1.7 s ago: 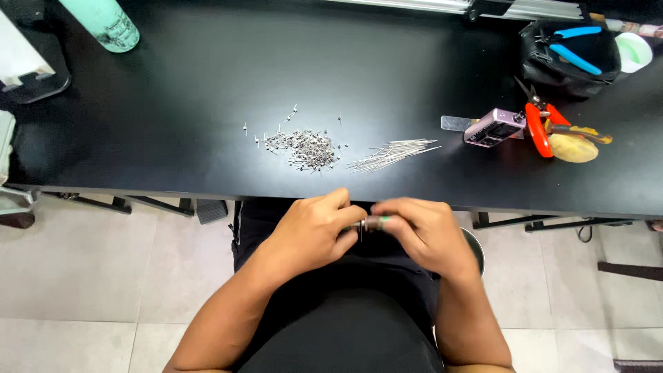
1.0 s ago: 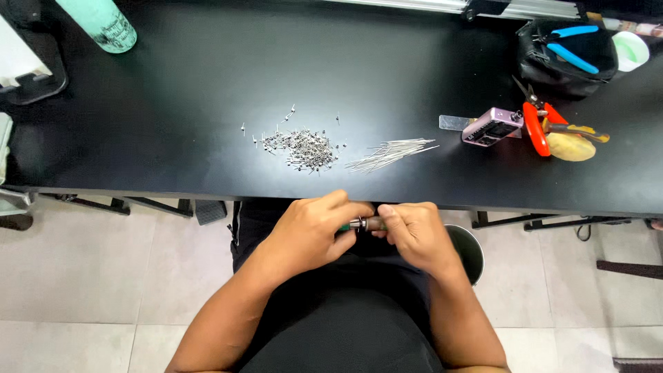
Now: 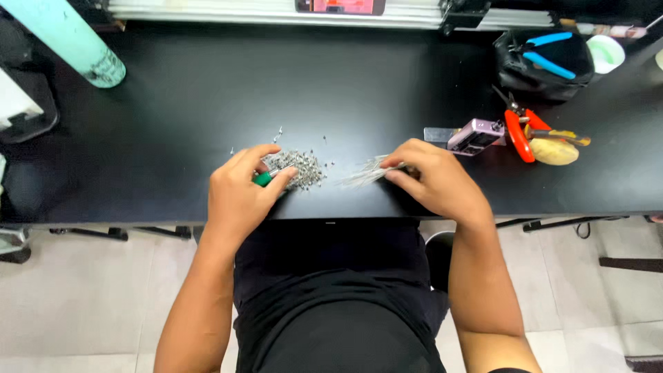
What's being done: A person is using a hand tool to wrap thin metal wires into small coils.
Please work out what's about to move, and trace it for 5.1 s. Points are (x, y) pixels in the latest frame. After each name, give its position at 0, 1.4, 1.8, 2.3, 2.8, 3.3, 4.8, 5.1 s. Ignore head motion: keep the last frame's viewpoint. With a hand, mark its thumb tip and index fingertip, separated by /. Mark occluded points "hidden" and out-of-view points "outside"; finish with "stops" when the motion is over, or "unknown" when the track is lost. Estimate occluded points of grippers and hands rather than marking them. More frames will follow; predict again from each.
green-handled coiling rod: (266, 177) (254, 185) (317, 219) (305, 222) (313, 218) (315, 200) (339, 244) (334, 240)
thin metal wire: hidden hidden hidden hidden hidden hidden (364, 237) (360, 220)
left hand: (291, 170)/(279, 151) (277, 177)/(276, 165) (337, 219)/(339, 204) (324, 219)/(326, 198) (332, 215)/(334, 196) (332, 200)/(334, 184) (356, 249)/(369, 239) (345, 245)/(361, 226)
right hand: (389, 174)/(384, 166) (371, 172)/(375, 174) (373, 173)/(375, 174) (382, 179)/(386, 176) (378, 169)/(383, 172) (385, 163)/(385, 167) (372, 226)/(374, 235) (391, 218)/(377, 200)

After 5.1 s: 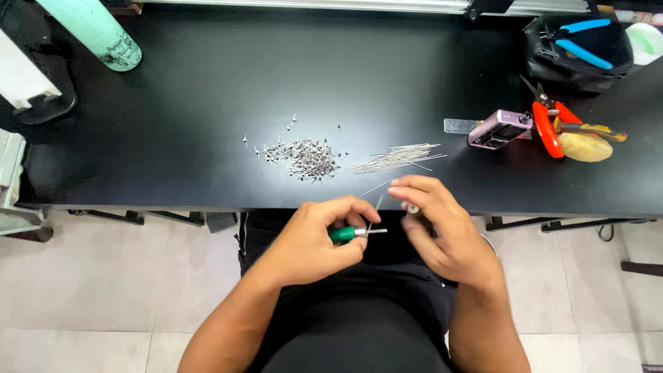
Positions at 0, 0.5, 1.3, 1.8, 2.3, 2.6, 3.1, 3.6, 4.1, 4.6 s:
green-handled coiling rod: (347, 234) (346, 234) (352, 250) (351, 250) (341, 241) (273, 175) (329, 223) (356, 246) (350, 233) (350, 244)
metal winding cap with green grip: (413, 208) (391, 231) (382, 248) (378, 246) (379, 238) hidden hidden hidden (406, 222) (381, 244)
thin metal wire: (374, 214) (362, 213) (368, 236) (366, 248) (356, 240) hidden hidden hidden hidden hidden
thin metal wire: hidden hidden hidden hidden hidden hidden hidden (383, 239) (368, 210) (371, 227)
left hand: (358, 239)/(375, 221) (359, 241)/(364, 220) (355, 250)/(376, 223) (351, 252)/(366, 241) (348, 253)/(362, 200) (296, 169)/(280, 150) (351, 226)/(355, 201) (373, 254)/(387, 236) (364, 241)/(371, 221) (362, 253)/(372, 237)
right hand: (407, 213)/(393, 194) (395, 237)/(392, 233) (388, 241)/(380, 247) (385, 230)/(393, 262) (382, 243)/(374, 230) (434, 169)/(432, 154) (415, 157)/(420, 160) (390, 219)/(394, 226) (401, 229)/(397, 207) (392, 248)/(387, 258)

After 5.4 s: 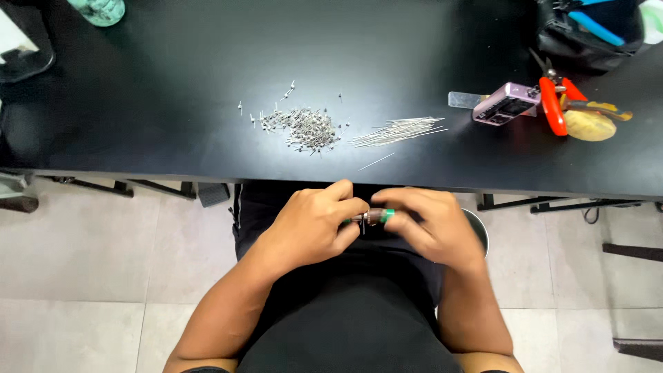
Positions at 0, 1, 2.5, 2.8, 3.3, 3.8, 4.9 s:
green-handled coiling rod: (352, 219) (344, 206) (305, 182) (348, 201) (354, 209) (355, 217) (341, 210)
metal winding cap with green grip: (380, 216) (413, 192) hidden hidden hidden hidden (391, 204)
thin metal wire: (365, 223) (361, 204) hidden hidden hidden hidden hidden
thin metal wire: hidden hidden hidden hidden hidden (380, 217) (360, 189)
left hand: (352, 218)/(362, 216) (355, 221)/(365, 157) (332, 181)/(333, 159) (367, 203)/(374, 186) (374, 215)/(384, 199) (373, 224)/(386, 213) (357, 216)/(361, 196)
right hand: (385, 212)/(376, 202) (407, 200)/(401, 176) (412, 132)/(413, 135) (411, 132)/(411, 136) (418, 139)/(419, 142) (382, 208)/(388, 210) (391, 208)/(395, 201)

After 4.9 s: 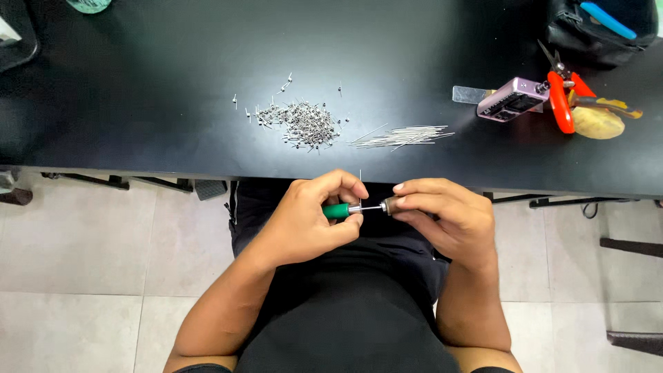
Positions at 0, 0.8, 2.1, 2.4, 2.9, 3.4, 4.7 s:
green-handled coiling rod: (340, 210) (346, 226) (349, 223) (351, 216) (275, 141) (334, 195) (347, 207)
metal winding cap with green grip: (393, 205) (375, 228) (380, 224) (378, 216) hidden hidden (404, 206)
thin metal wire: (360, 189) (370, 216) (365, 226) (368, 216) hidden hidden hidden
left hand: (357, 217)/(361, 196) (359, 234)/(372, 219) (352, 222)/(363, 221) (352, 217)/(377, 185) (300, 140)/(289, 119) (355, 199)/(361, 178) (363, 221)/(369, 196)
right hand: (392, 209)/(397, 202) (386, 233)/(378, 236) (382, 232)/(378, 222) (386, 204)/(379, 230) (434, 149)/(430, 136) (421, 138)/(424, 134) (400, 213)/(397, 198)

